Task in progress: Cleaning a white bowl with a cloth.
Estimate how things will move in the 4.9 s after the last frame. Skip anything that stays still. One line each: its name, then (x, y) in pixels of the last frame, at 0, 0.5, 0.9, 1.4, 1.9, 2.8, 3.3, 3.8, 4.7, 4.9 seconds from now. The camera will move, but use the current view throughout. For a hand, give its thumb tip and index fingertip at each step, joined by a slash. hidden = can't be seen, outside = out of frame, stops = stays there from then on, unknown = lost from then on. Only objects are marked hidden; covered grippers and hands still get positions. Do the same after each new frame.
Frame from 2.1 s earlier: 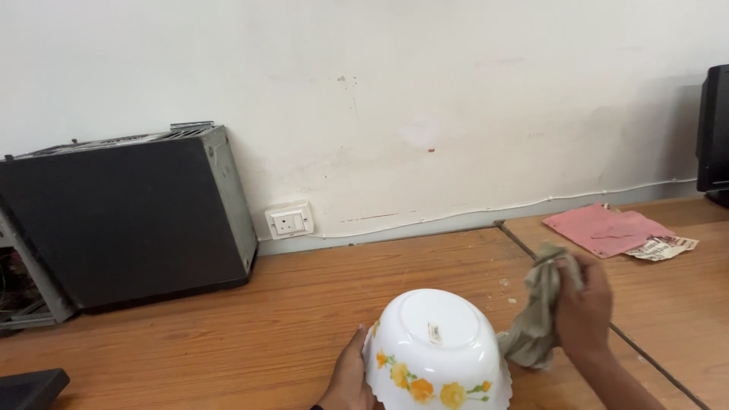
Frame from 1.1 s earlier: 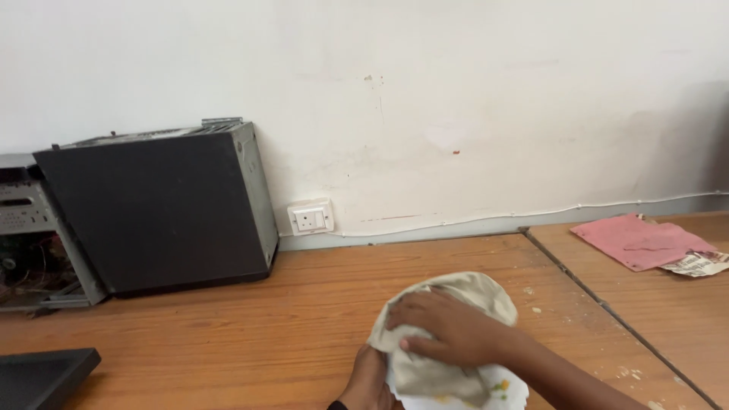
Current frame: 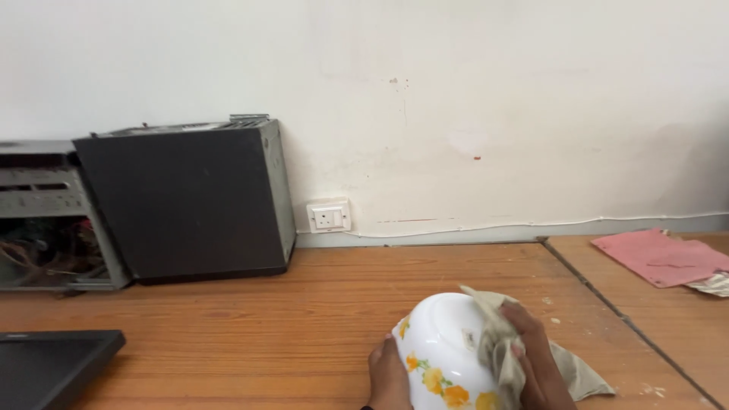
white floral bowl: (450, 355) (485, 356) (452, 368) (463, 363) (435, 361) (463, 362) (473, 381) (467, 352) (453, 352) (438, 333)
grey-green cloth: (507, 347) (455, 313) (425, 332) (474, 306) (516, 353) (516, 341) (451, 332) (471, 293) (525, 325) (534, 345)
left hand: (385, 334)/(409, 333) (370, 330)/(400, 324) (356, 331)/(385, 320) (368, 333)/(406, 327) (392, 335)/(415, 335) (391, 332)/(417, 334) (384, 330)/(398, 319) (367, 319)/(402, 318) (362, 311)/(396, 326) (339, 320)/(379, 323)
right hand: (512, 338)/(500, 311) (414, 380)/(395, 353) (391, 327)/(388, 323) (457, 296)/(446, 307) (478, 361)/(478, 320) (510, 318)/(502, 316) (409, 359)/(392, 337) (456, 273)/(445, 288) (506, 380)/(500, 384) (500, 356)/(497, 360)

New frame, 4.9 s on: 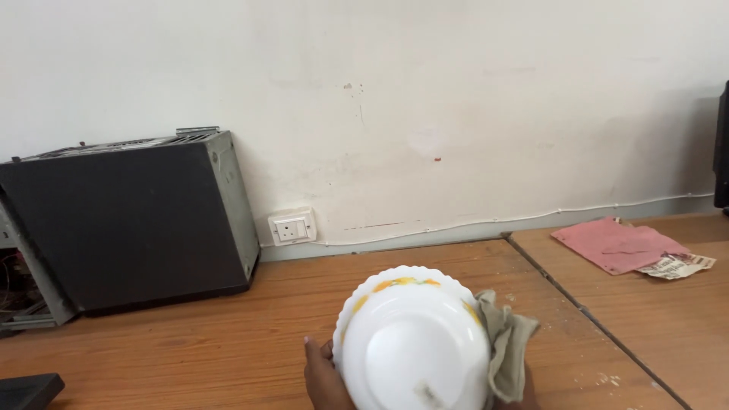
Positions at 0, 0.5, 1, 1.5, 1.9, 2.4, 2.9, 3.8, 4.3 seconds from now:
white floral bowl: (412, 342) (404, 388) (399, 364) (404, 374) (419, 369) (430, 376) (443, 385) (458, 382) (457, 384)
grey-green cloth: (507, 344) (500, 380) (450, 384) (383, 363) (400, 387) (427, 350) outside outside (465, 385)
left hand: (309, 339)/(351, 338) (313, 326)/(343, 350) (344, 350)/(366, 319) (341, 341)/(368, 325) (350, 339)/(375, 320) (361, 361)/(378, 320) (365, 358)/(388, 316) (375, 359)/(388, 323) (377, 368)/(399, 333)
right hand: (476, 358)/(473, 362) (482, 331)/(478, 336) (433, 405)/(422, 395) (382, 350)/(376, 337) outside/(429, 405) (422, 382)/(396, 364) outside/(393, 404) outside (446, 372)/(437, 371)

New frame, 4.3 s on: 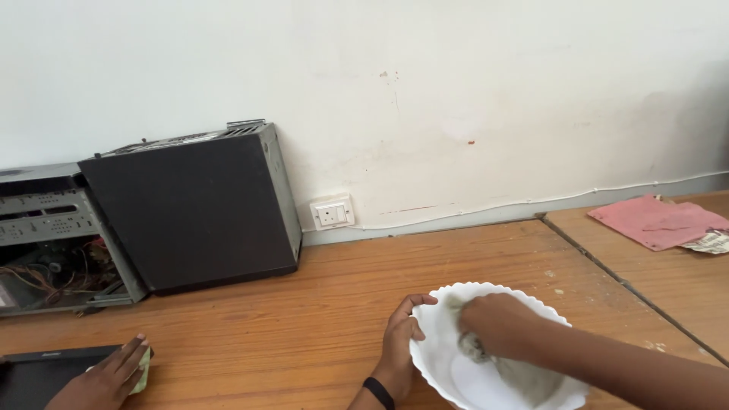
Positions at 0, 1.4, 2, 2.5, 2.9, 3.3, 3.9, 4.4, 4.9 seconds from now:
white floral bowl: (496, 350) (506, 337) (503, 323) (499, 339) (496, 333) (477, 332) (490, 332) (471, 322) (478, 329)
grey-green cloth: (501, 353) (514, 403) (588, 366) (610, 340) (606, 371) (549, 375) (564, 325) (546, 335) (558, 311)
left hand: (418, 335)/(437, 305) (426, 327)/(416, 282) (471, 346)/(453, 338) (452, 351)/(437, 360) (465, 365)/(453, 368) (453, 383)/(444, 381) (455, 381)/(447, 367) (456, 375)/(449, 377) (461, 380)/(445, 379)
right hand: (483, 341)/(473, 340) (481, 370)/(488, 392) (583, 375)/(578, 358) (551, 408)/(558, 392) (506, 390)/(519, 394) (543, 341)/(533, 354) (557, 342)/(561, 361) (481, 370)/(488, 374) (542, 337)/(550, 357)

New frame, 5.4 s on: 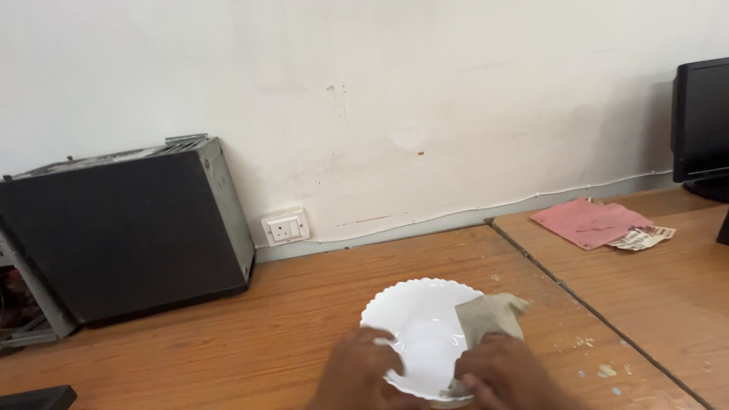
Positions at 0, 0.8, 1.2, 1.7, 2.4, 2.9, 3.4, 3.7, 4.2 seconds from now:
white floral bowl: (427, 339) (421, 288) (416, 286) (433, 272) (414, 293) (432, 303) (438, 300) (433, 295) (432, 297)
grey-green cloth: (487, 325) (472, 285) (476, 285) (466, 305) (456, 308) (442, 300) (415, 300) (422, 320) (433, 297)
left hand: (415, 397)/(395, 383) (430, 339)/(400, 328) (432, 329)/(401, 323) (413, 333)/(408, 318) (373, 316)/(363, 284) (380, 320)/(367, 281) stops
right hand: (465, 377)/(473, 379) (431, 323)/(435, 328) (466, 287)/(461, 296) (421, 330)/(427, 327) (419, 352)/(419, 341) (440, 324)/(438, 287) (429, 309)/(418, 300) (436, 341)/(435, 328) (444, 306)/(437, 291)

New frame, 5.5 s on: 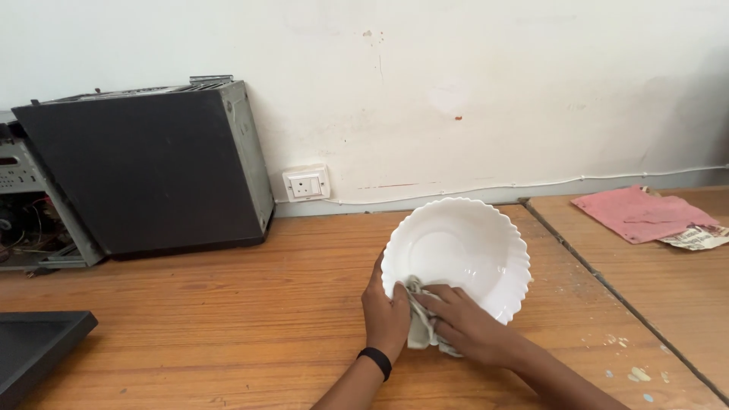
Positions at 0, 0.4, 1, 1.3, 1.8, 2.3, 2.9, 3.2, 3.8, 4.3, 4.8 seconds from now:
white floral bowl: (456, 266) (436, 266) (427, 264) (426, 265) (437, 278) (446, 268) (424, 266) (447, 273) (455, 275) stops
grey-green cloth: (426, 319) (424, 319) (425, 315) (433, 304) (462, 311) (473, 286) (458, 284) (476, 292) (476, 304) (486, 303) (461, 309)
left hand: (397, 284)/(384, 249) (382, 282)/(373, 258) (380, 287)/(364, 249) (384, 281)/(367, 251) (410, 289)/(399, 311) (440, 312)/(416, 302) (461, 317)/(432, 316) (439, 317)/(409, 303) (441, 315)/(413, 300) (439, 322)/(414, 299) (458, 327)/(430, 323)
right hand: (436, 325)/(414, 293) (437, 349)/(410, 307) (431, 332)/(414, 308) (436, 327)/(427, 305) (453, 319)/(465, 312) (482, 271)/(480, 291) (448, 289)/(455, 301) (476, 283)/(484, 296) (476, 292)/(486, 301) (492, 275)/(489, 305) (453, 315)/(469, 322)

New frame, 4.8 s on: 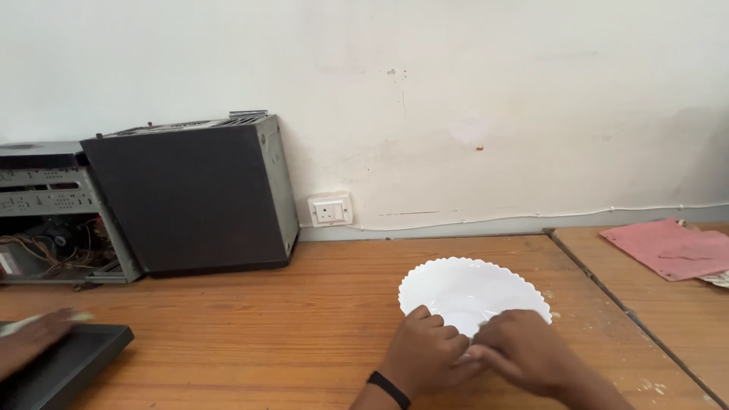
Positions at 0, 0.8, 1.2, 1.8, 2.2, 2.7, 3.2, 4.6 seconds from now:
white floral bowl: (473, 305) (476, 315) (490, 316) (481, 323) (476, 311) (458, 304) (454, 303) (456, 297)
grey-green cloth: (478, 342) (491, 352) (505, 350) (513, 344) (498, 347) (510, 346) (518, 308) (521, 336)
left hand: (475, 360)/(447, 354) (485, 377)/(461, 348) (479, 370)/(444, 350) (477, 384)/(431, 356) (492, 379)/(454, 362) (500, 373)/(453, 362) (500, 362)/(461, 363) (477, 355)/(449, 349)
right hand: (470, 347)/(487, 355) (477, 325)/(488, 362) (492, 322)/(504, 363) (508, 303)/(532, 343) (493, 329)/(487, 323) (512, 305)/(506, 328) (527, 298)/(515, 297) (484, 317)/(488, 329)

